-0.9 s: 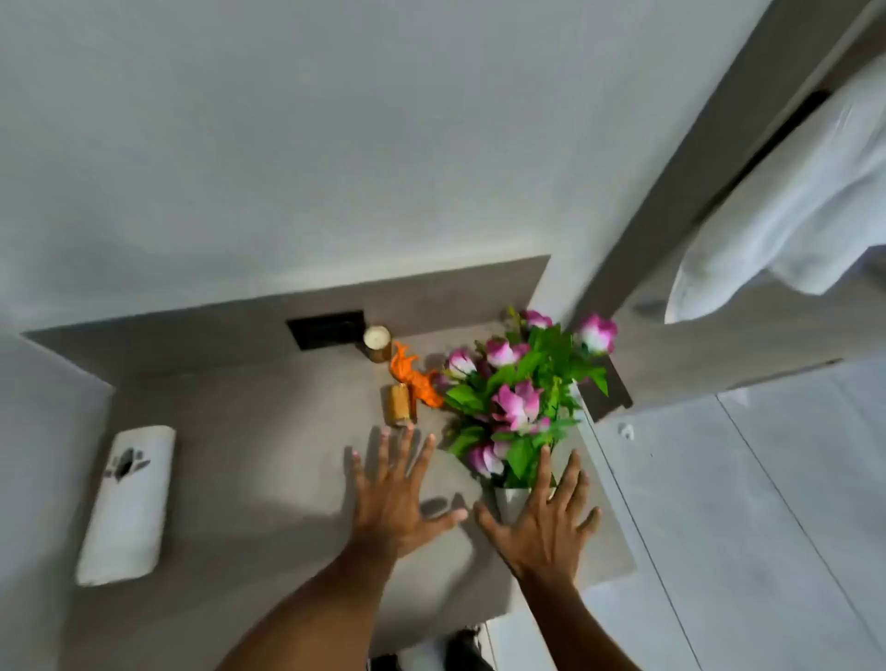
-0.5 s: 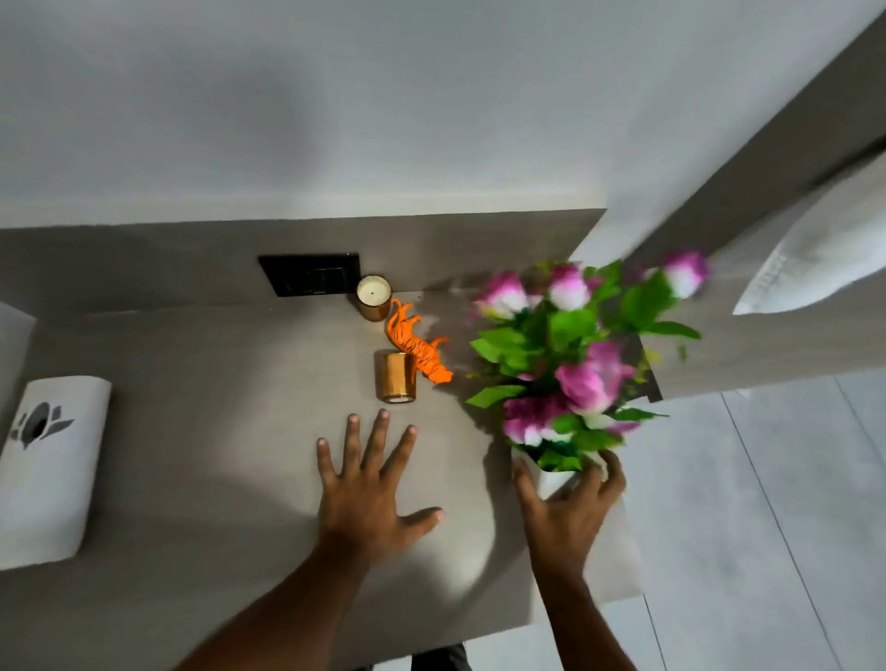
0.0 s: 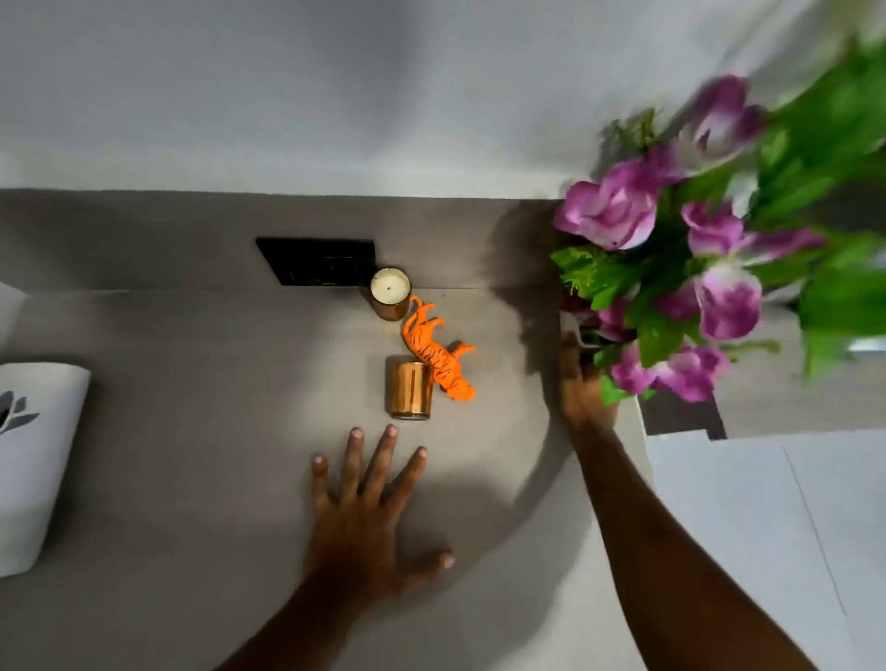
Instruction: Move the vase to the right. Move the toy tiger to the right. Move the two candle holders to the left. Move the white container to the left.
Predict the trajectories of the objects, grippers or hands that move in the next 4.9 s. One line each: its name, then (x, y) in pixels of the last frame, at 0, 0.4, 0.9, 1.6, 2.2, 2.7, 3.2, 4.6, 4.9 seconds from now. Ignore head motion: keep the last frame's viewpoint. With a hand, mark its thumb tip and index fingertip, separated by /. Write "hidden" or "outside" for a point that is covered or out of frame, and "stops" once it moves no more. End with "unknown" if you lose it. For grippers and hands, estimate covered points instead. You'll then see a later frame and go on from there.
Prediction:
orange toy tiger: (436, 353) (436, 353) (442, 348) (502, 330) stops
gold candle holder: (410, 390) (410, 390) (410, 390) (410, 390) (421, 381) (277, 335) (274, 314) stops
white container with lotus design: (30, 463) (30, 463) (30, 463) (30, 463) (30, 463) (30, 463) (7, 457) outside outside
left hand: (450, 561)/(420, 457) (447, 546)/(405, 453) (427, 524)/(392, 449) (425, 517)/(389, 444) (445, 370)/(395, 365) (296, 348)/(256, 324) (92, 406)/(9, 381) (87, 308)/outside (71, 296)/outside
right hand: (568, 352)/(587, 343) (540, 399)/(579, 378) (448, 393)/(456, 374) (539, 383)/(534, 376) (485, 443)/(470, 447) (479, 444)/(470, 443) unknown

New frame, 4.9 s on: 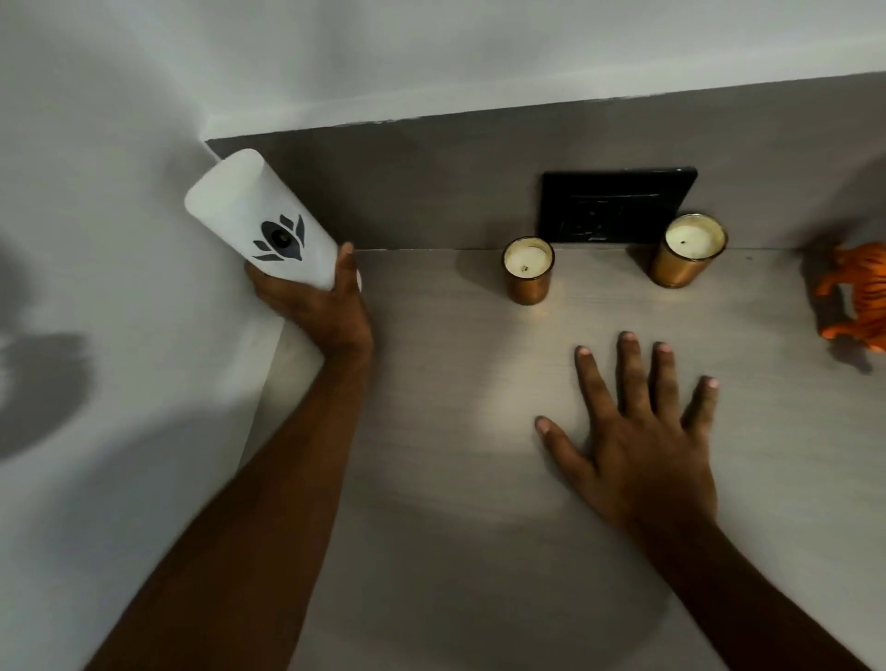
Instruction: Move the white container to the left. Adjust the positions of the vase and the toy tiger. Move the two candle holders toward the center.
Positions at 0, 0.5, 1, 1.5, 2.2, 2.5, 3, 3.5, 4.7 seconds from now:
orange toy tiger: (861, 295) (861, 295) (861, 295) (861, 295) (869, 294) outside outside outside hidden
gold candle holder: (527, 270) (527, 270) (527, 270) (527, 270) (527, 270) (527, 270) (511, 255) (520, 249) (513, 252)
gold candle holder: (687, 249) (687, 249) (687, 249) (687, 249) (687, 249) (687, 249) (684, 246) (692, 247) (645, 260)
white container with lotus design: (273, 228) (377, 278) (377, 278) (377, 278) (377, 278) (377, 278) (377, 278) (377, 278) (253, 223)
left hand: (349, 246)/(253, 263) (513, 379)/(435, 358) outside outside (860, 505)/(759, 355) (832, 487)/(743, 359) (546, 281)/(485, 242) (553, 272)/(484, 225) (326, 242)/(239, 260)
right hand: (546, 418)/(592, 345) (671, 409)/(672, 370) outside outside (874, 302)/outside outside (644, 263)/(705, 225) (640, 255)/(705, 219) (359, 383)/(391, 308)

